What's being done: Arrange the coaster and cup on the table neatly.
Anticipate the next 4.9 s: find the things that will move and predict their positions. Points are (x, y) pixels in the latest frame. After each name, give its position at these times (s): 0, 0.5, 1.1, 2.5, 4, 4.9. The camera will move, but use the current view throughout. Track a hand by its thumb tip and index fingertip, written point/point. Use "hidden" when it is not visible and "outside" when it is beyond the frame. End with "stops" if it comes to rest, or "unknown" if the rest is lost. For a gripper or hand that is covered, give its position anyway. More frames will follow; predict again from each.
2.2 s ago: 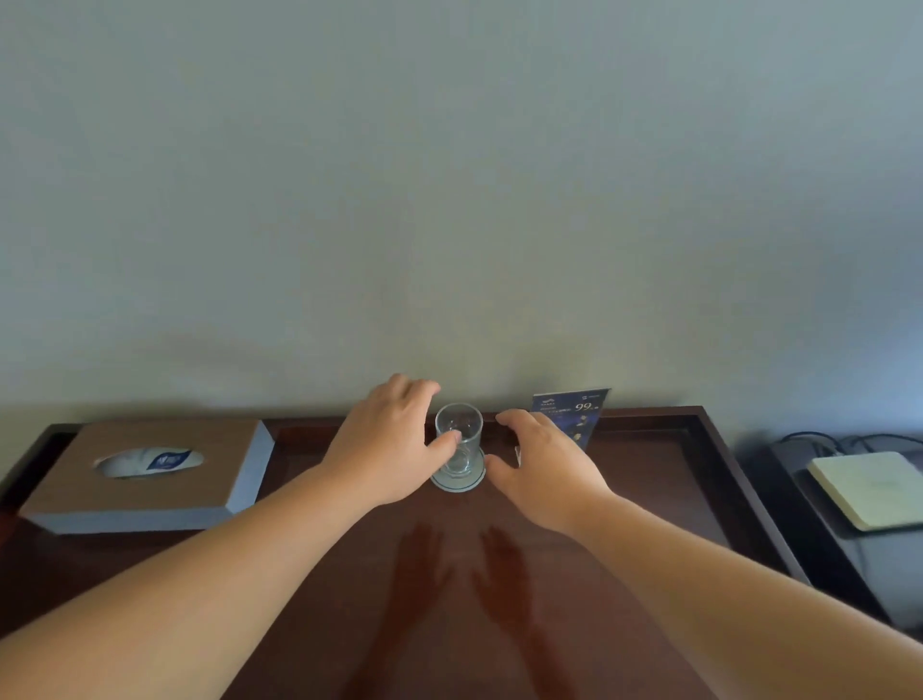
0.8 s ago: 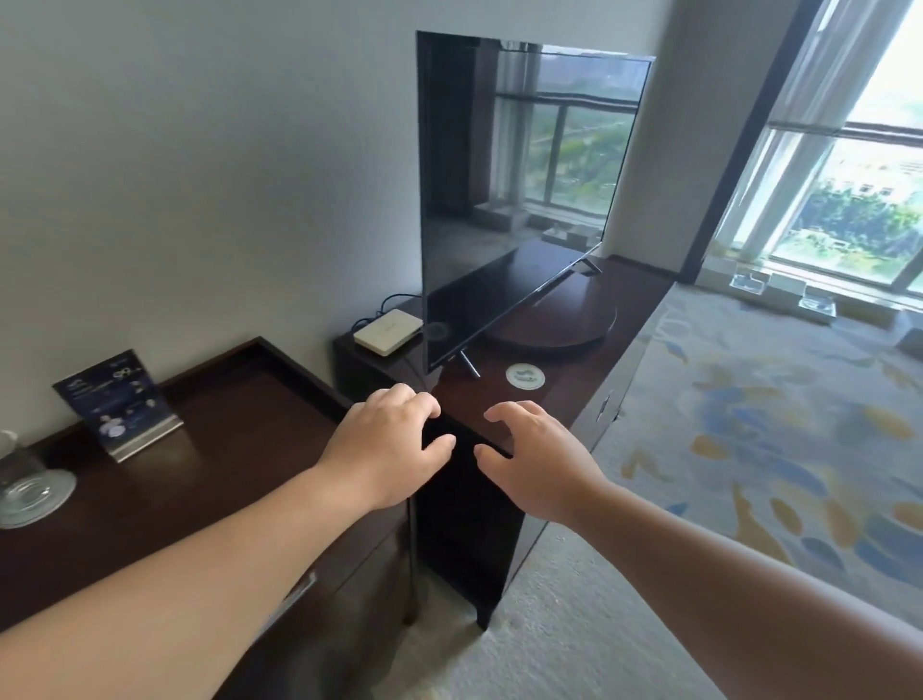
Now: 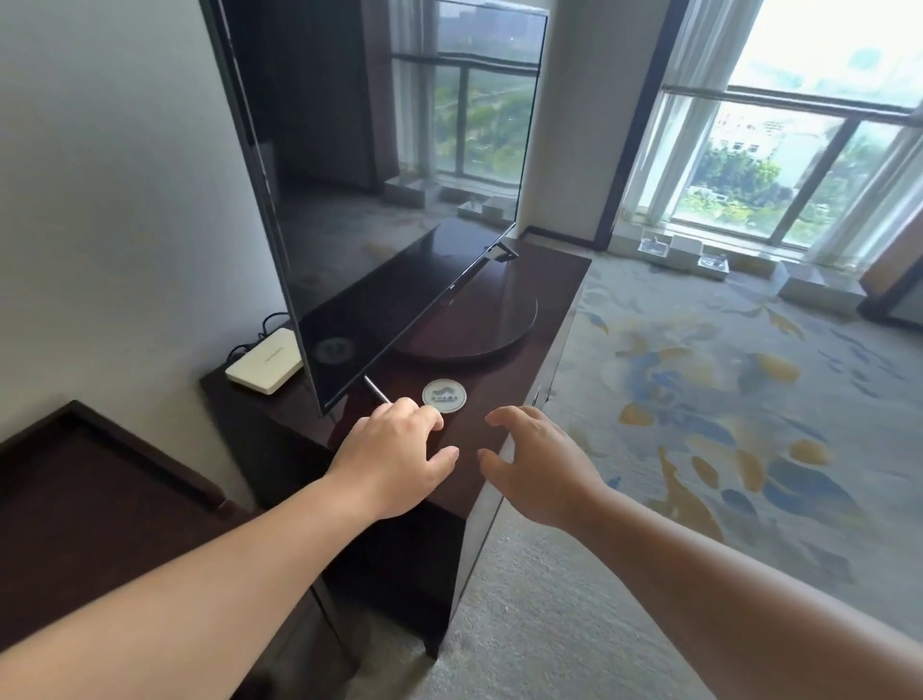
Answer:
round white coaster: (444, 395) (444, 395) (444, 395) (455, 398) (481, 349) (739, 335)
left hand: (459, 436)/(444, 413) (495, 371)/(486, 357) (497, 354)/(485, 340) (466, 393)/(457, 374) (479, 338)/(474, 334) (734, 329)/(735, 321)
right hand: (476, 440)/(484, 405) (507, 377)/(516, 354) (539, 332)/(538, 317) (502, 345)/(506, 335) (503, 331)/(507, 318) (770, 347)/(780, 329)

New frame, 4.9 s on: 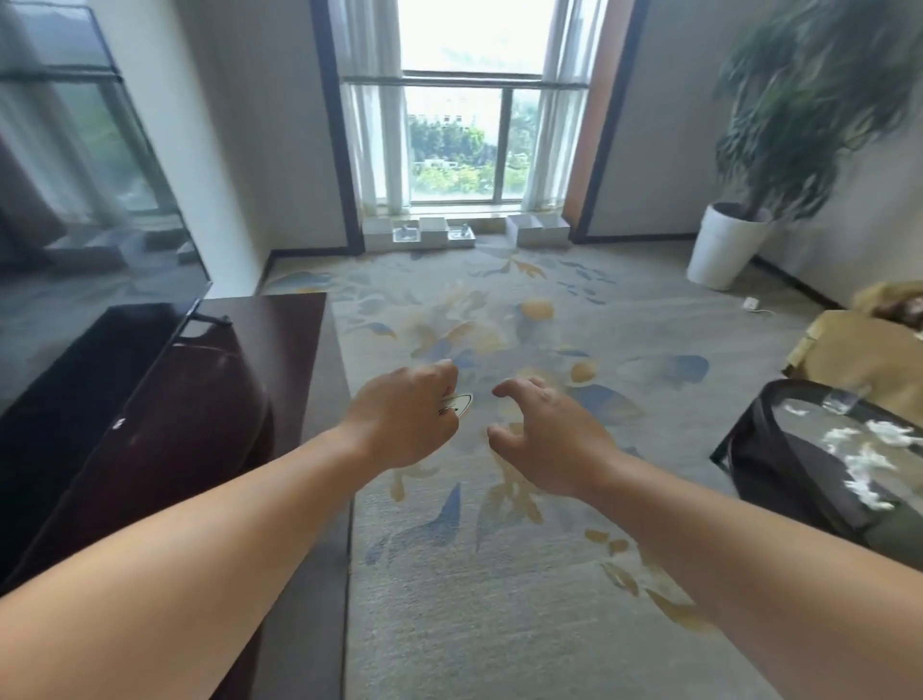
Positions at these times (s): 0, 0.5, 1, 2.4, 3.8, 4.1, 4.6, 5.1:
round white coaster: (456, 404) (748, 388) (853, 359) outside outside (922, 307) (873, 313) (851, 345)
left hand: (445, 404)/(440, 398) (727, 383)/(724, 376) (844, 355)/(831, 347) outside outside (921, 305)/(917, 304) (873, 311)/(869, 308) (851, 343)/(848, 340)
right hand: (487, 417)/(491, 379) (771, 412)/(764, 378) (886, 386)/(889, 364) outside outside outside (915, 337)/outside (875, 371)/(895, 374)

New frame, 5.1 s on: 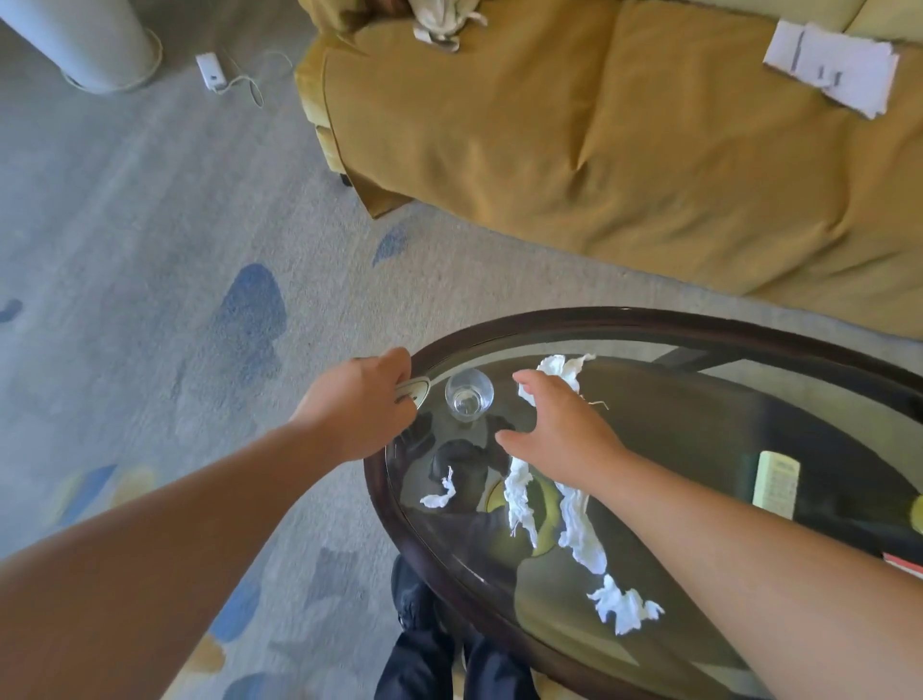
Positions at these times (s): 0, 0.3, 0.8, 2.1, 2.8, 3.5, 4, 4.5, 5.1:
right hand: (496, 427)/(515, 367) (478, 428)/(498, 365) (452, 419)/(461, 370) unknown

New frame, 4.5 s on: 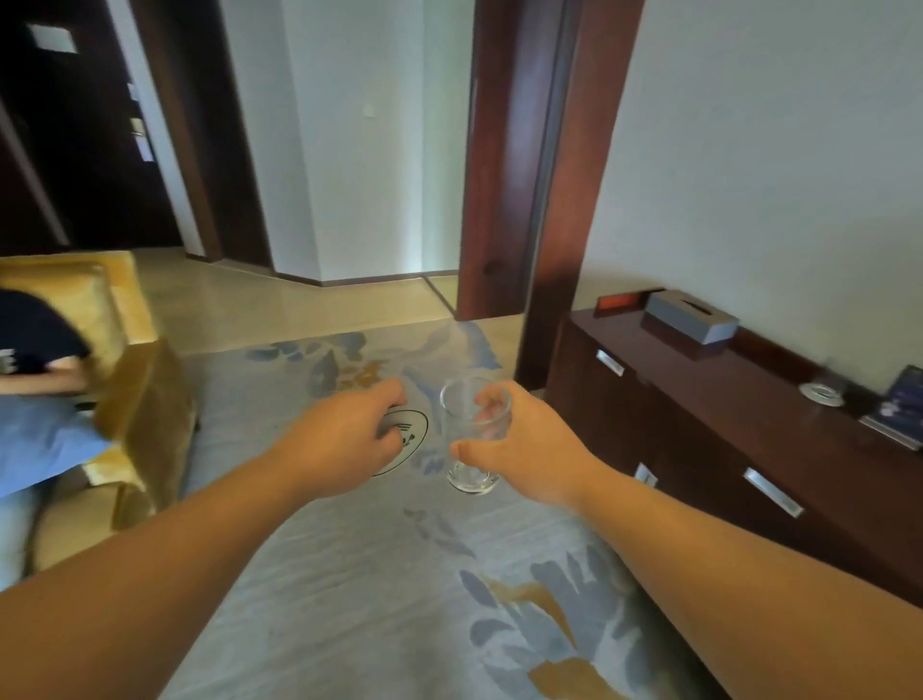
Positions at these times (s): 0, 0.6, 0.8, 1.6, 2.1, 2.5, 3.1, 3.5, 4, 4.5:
round white coaster: (404, 436) (563, 329) (586, 322) (649, 290) (706, 293) (730, 304) (757, 322) (755, 349) (757, 363) (758, 368)
clear drinking glass: (475, 434) (617, 332) (634, 323) (684, 295) (747, 296) (768, 305) (792, 320) (790, 333) (786, 341) (785, 339)
left hand: (398, 424)/(399, 414) (566, 319)/(567, 316) (586, 309)/(586, 308) (654, 282)/(654, 277) (708, 283)/(708, 280) (733, 292)/(735, 293) (755, 309)/(761, 310) (753, 334)/(759, 333) (756, 348)/(766, 346) (754, 366)/(764, 356)
right hand: (448, 446)/(473, 405) (607, 333)/(616, 311) (622, 320)/(633, 304) (671, 291)/(689, 281) (735, 293)/(754, 288) (755, 302)/(780, 300) (776, 318)/(806, 320) (772, 331)/(801, 332) (768, 340)/(795, 340) (768, 340)/(793, 338)

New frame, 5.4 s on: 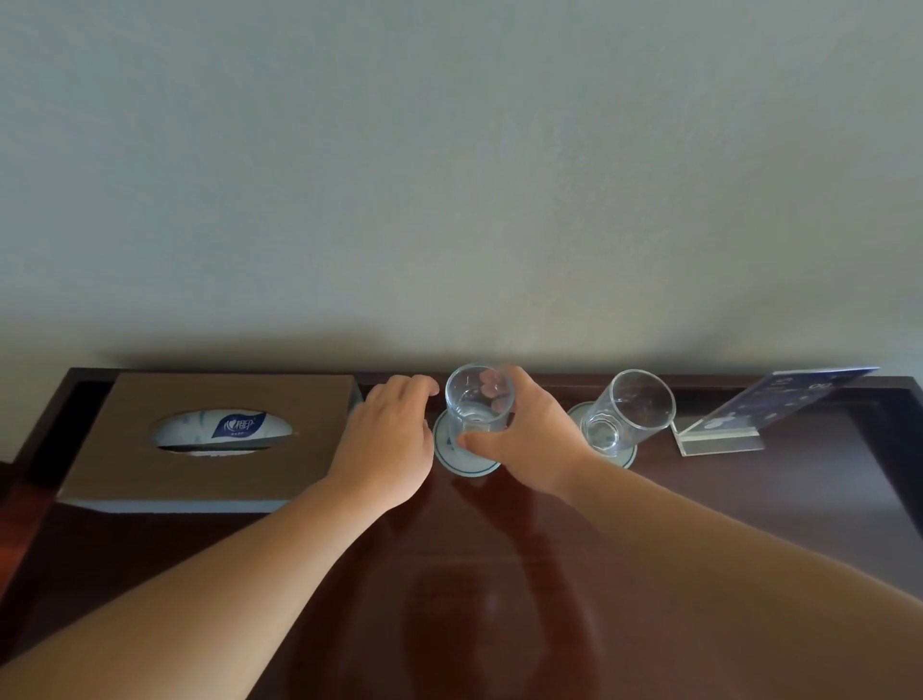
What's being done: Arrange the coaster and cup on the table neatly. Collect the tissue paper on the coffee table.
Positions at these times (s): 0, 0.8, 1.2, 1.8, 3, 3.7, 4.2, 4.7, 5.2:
left hand: (420, 416)/(435, 384) (407, 417)/(429, 384) (415, 415)/(433, 378) (574, 461)/(574, 382) unknown
right hand: (457, 437)/(479, 375) (453, 442)/(473, 378) (498, 454)/(529, 368) (669, 505)/(681, 408) unknown

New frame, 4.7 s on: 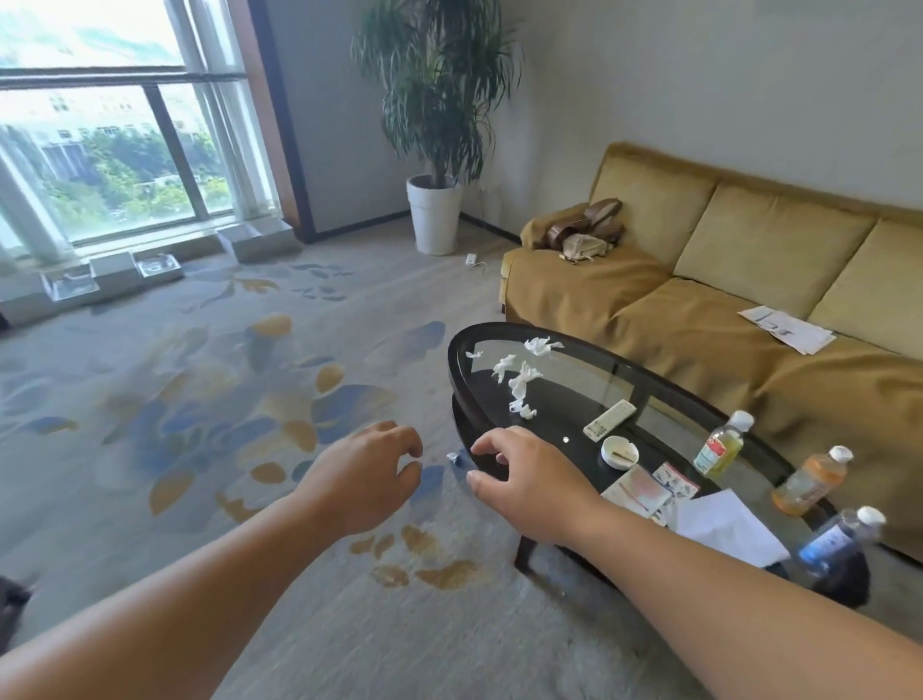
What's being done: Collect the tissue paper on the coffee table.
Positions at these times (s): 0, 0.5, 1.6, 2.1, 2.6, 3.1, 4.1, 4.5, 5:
long crumpled white tissue: (522, 381) (522, 381) (522, 381) (522, 381) (522, 381) (522, 381) (518, 381) (508, 346) (499, 349)
left hand: (421, 452)/(424, 443) (473, 348)/(476, 348) (510, 297)/(513, 304) (510, 330)/(514, 334) (504, 372)/(509, 375) (497, 364)/(502, 365) (487, 358)/(491, 358) (485, 349)/(489, 349) (474, 346)/(479, 346)
right hand: (466, 466)/(470, 445) (503, 353)/(506, 345) (527, 306)/(530, 307) (528, 350)/(535, 350) (509, 398)/(518, 394) (522, 392)/(517, 393) (526, 382)/(522, 380) (510, 353)/(510, 348) (501, 355)/(502, 349)

